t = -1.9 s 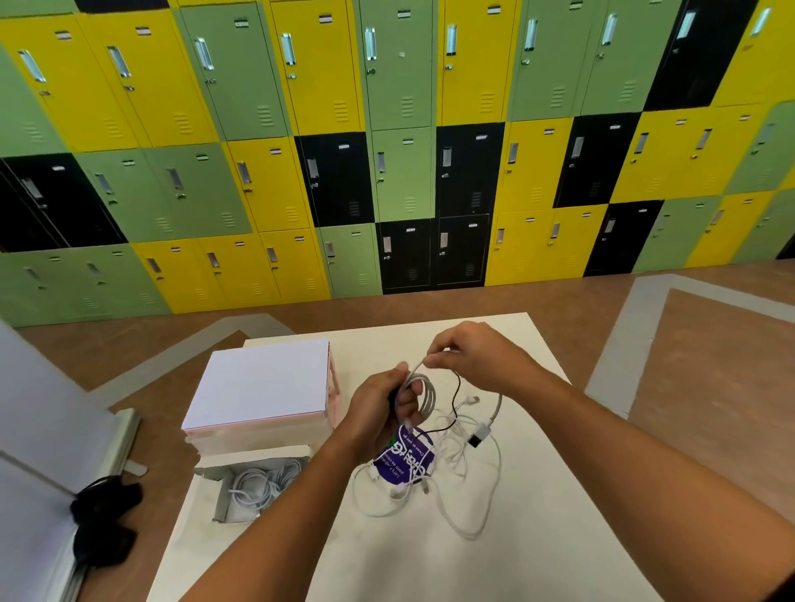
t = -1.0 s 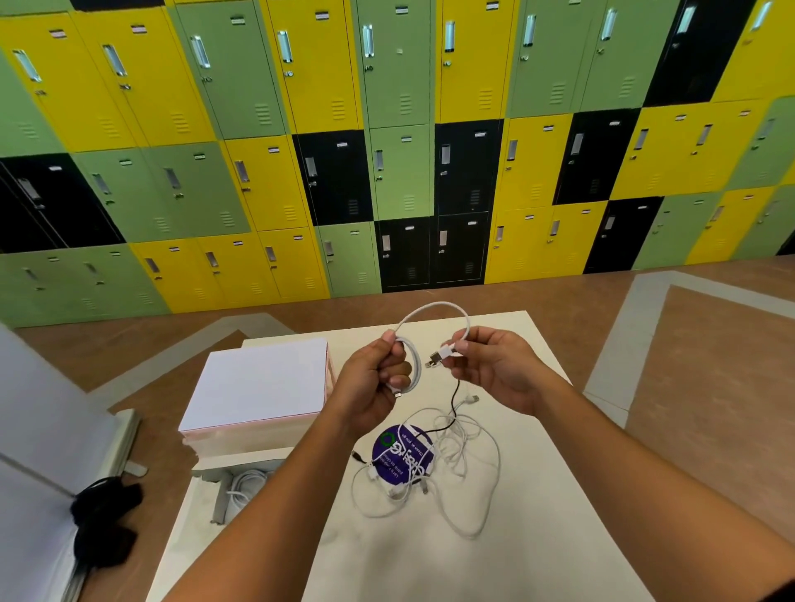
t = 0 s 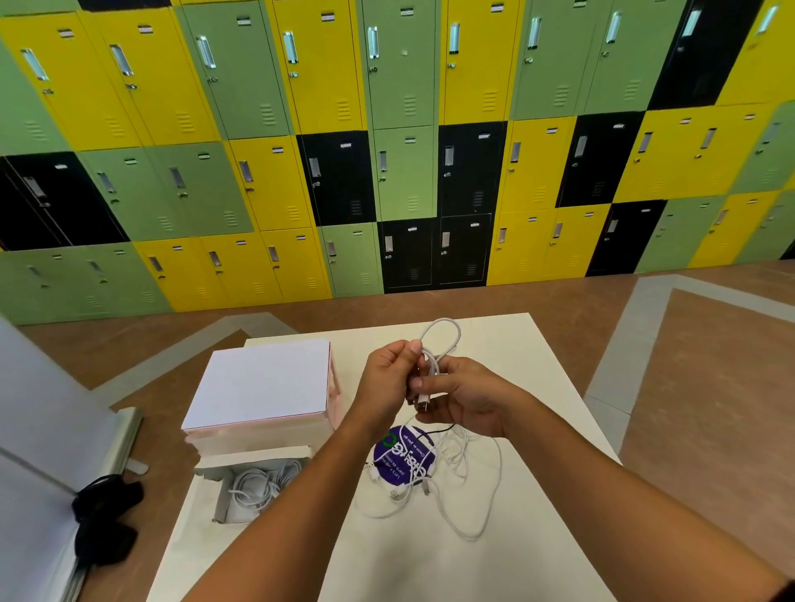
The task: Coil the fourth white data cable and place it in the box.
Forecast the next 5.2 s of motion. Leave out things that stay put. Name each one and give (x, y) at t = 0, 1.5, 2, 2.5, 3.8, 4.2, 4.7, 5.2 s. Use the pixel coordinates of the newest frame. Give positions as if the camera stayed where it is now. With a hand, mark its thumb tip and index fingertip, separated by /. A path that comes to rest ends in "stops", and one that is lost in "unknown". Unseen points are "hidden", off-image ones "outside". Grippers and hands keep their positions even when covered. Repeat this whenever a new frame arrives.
white data cable with green tie: (429, 365) (403, 373) (410, 360) (411, 374) (415, 361) (414, 359) (416, 367) (415, 370)
left hand: (418, 340)/(432, 363) (385, 348)/(394, 358) (391, 339)/(409, 349) (395, 354)/(411, 363) (394, 327)/(396, 350) (395, 324)/(394, 348) (396, 334)/(399, 360) (393, 335)/(395, 361)
right hand: (409, 388)/(407, 380) (422, 393)/(425, 397) (424, 357)/(427, 370) (423, 364)/(432, 374) (440, 355)/(444, 346) (424, 375)/(434, 368) (426, 368)/(424, 363) (427, 372)/(417, 375)

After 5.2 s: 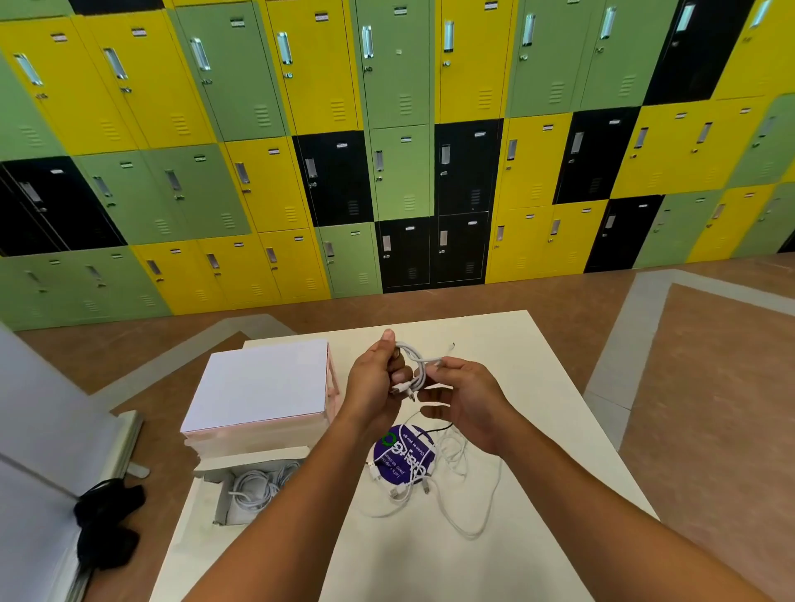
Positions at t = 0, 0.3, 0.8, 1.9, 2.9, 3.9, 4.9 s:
left hand: (390, 334)/(392, 360) (394, 334)/(404, 359) (380, 331)/(387, 355) (399, 366)/(415, 366) (406, 358)/(424, 369) (418, 349)/(431, 363) (417, 349)/(433, 363)
right hand: (425, 371)/(414, 374) (414, 368)/(406, 377) (405, 437)/(397, 426) (435, 358)/(439, 376) (439, 364)/(429, 362) (441, 355)/(439, 351) (431, 367)/(434, 365)

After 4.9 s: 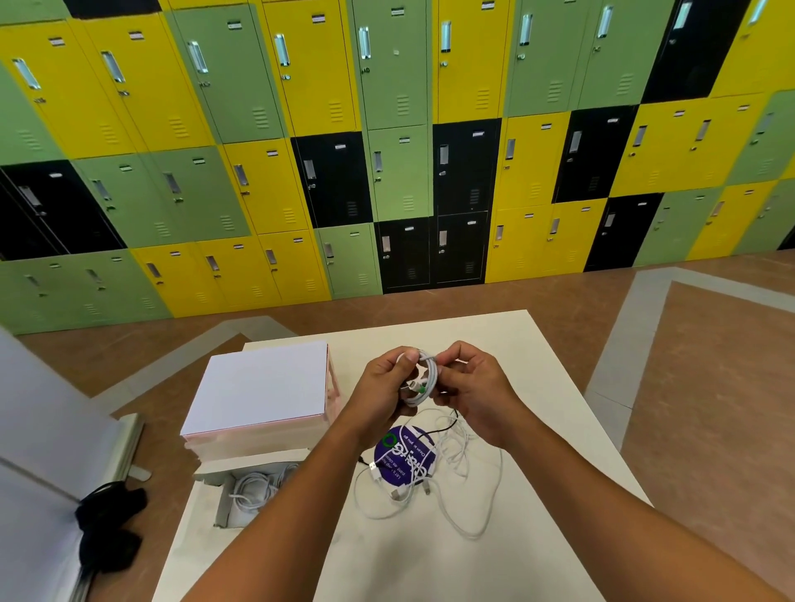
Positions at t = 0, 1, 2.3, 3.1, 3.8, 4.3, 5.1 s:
white data cable with green tie: (420, 377) (428, 371) (418, 381) (418, 384) (417, 380) (418, 369) (389, 394)
left hand: (416, 351)/(432, 364) (416, 345)/(434, 358) (408, 363)/(419, 364) (410, 358)/(419, 367) (408, 355)/(417, 354) (413, 372)/(413, 376) (376, 392)/(367, 362)
right hand: (429, 369)/(433, 366) (426, 367)/(434, 364) (417, 374)/(420, 372) (427, 364)/(422, 376) (417, 366)/(415, 374) (426, 365)/(428, 369) (395, 398)/(402, 387)

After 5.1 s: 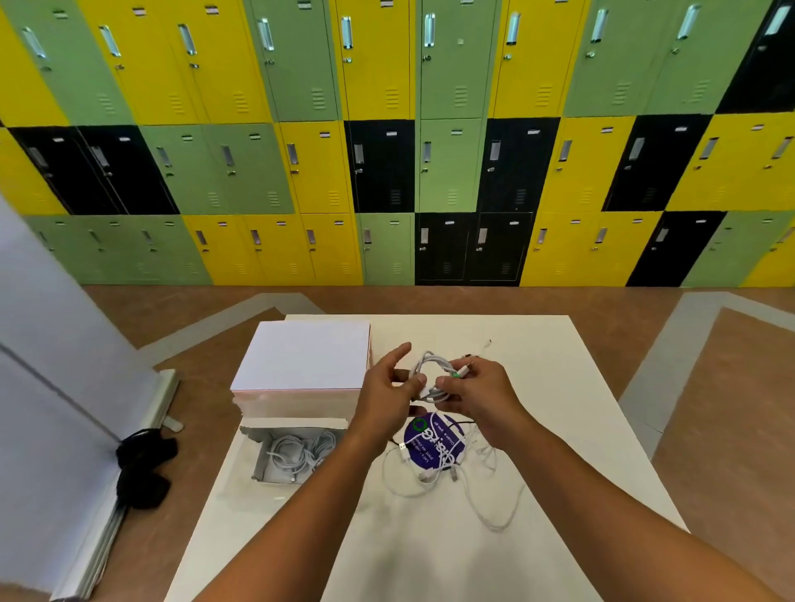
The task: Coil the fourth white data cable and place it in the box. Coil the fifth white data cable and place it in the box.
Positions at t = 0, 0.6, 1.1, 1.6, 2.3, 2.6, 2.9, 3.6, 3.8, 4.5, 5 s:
white data cable with green tie: (435, 376) (294, 443) (272, 468) (270, 458) (274, 452) (286, 453) stops
white data cable: (494, 490) (494, 490) (494, 490) (494, 490) (494, 490) (494, 490) (494, 490) (459, 416) (456, 371) (472, 337) (430, 370)
left hand: (420, 374)/(413, 344) (296, 451)/(301, 419) (272, 476)/(278, 455) (268, 458)/(271, 446) (282, 463)/(275, 444) (296, 460)/(291, 462) (375, 467)/(372, 476) (442, 405)/(454, 415) (429, 356)/(444, 367) (436, 315)/(441, 332) (425, 321)/(443, 319)
right hand: (437, 382)/(445, 373) (325, 437)/(333, 431) (310, 466)/(307, 465) (308, 457)/(300, 465) (295, 462)/(295, 443) (341, 465)/(338, 472) (434, 446)/(431, 449) (456, 407)/(455, 398) (467, 385)/(462, 388) (482, 338)/(471, 359) (443, 395)/(439, 415)

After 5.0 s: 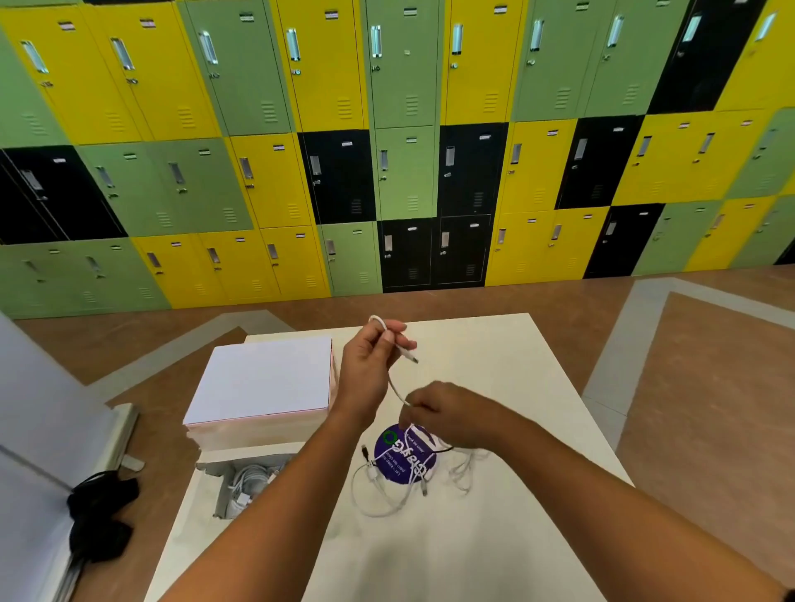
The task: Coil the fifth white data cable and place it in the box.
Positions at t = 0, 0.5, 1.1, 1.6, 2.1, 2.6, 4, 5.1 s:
white data cable: (394, 382) (419, 359) (424, 322) (436, 263) (423, 314) (436, 322) (416, 374) (410, 395)
black cable: (441, 449) (461, 434) (480, 468) (489, 430) (466, 439) (481, 418) (468, 549) (468, 549)
left hand: (385, 333)/(403, 329) (399, 368)/(417, 387) (381, 280)/(385, 303) (379, 325)/(396, 333) (377, 365)/(389, 372) (441, 381)/(429, 390) (417, 358)/(430, 370) (409, 376)/(429, 383)
right hand: (407, 407)/(405, 427) (419, 347)/(419, 350) (451, 411)/(448, 418) (479, 335)/(466, 358) (475, 334)/(461, 337) (443, 341)/(425, 326) (425, 323)/(417, 333) (408, 378)/(410, 387)

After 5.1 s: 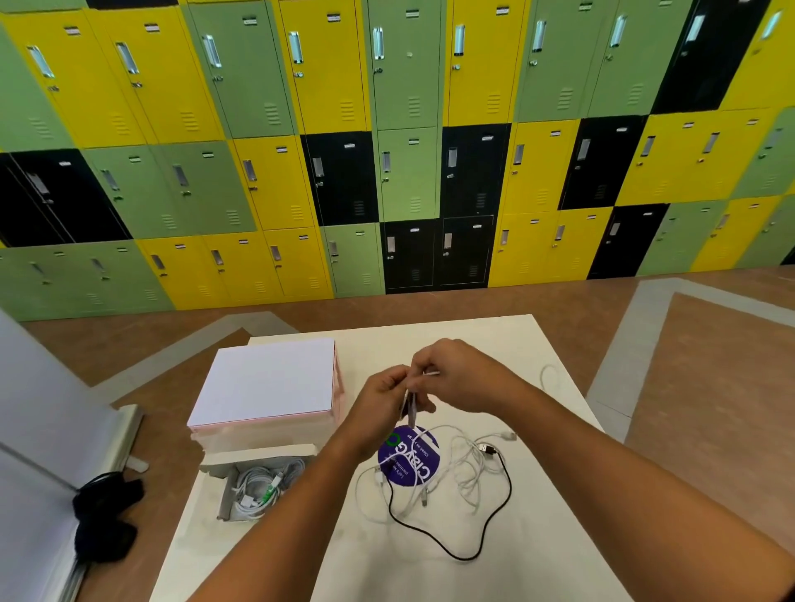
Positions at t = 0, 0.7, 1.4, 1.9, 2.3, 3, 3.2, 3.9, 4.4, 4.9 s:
white data cable: (412, 397) (424, 388) (424, 393) (411, 373) (397, 375) (411, 381) (413, 380) (416, 387) (430, 398) (414, 391)
left hand: (412, 379)/(432, 385) (410, 362)/(426, 382) (411, 369)/(427, 386) (390, 346)/(405, 357) (380, 339)/(402, 341) (390, 353)/(392, 373) (392, 349)/(395, 370) (398, 359)/(392, 382) (418, 369)/(416, 396) (396, 358)/(400, 382)
right hand: (411, 380)/(413, 389) (417, 356)/(424, 369) (427, 354)/(430, 370) (425, 371)/(419, 394) (402, 412)/(399, 427) (435, 384)/(430, 388) (436, 412)/(429, 398) (448, 346)/(446, 352) (444, 370)/(438, 370) (422, 389)/(409, 399)

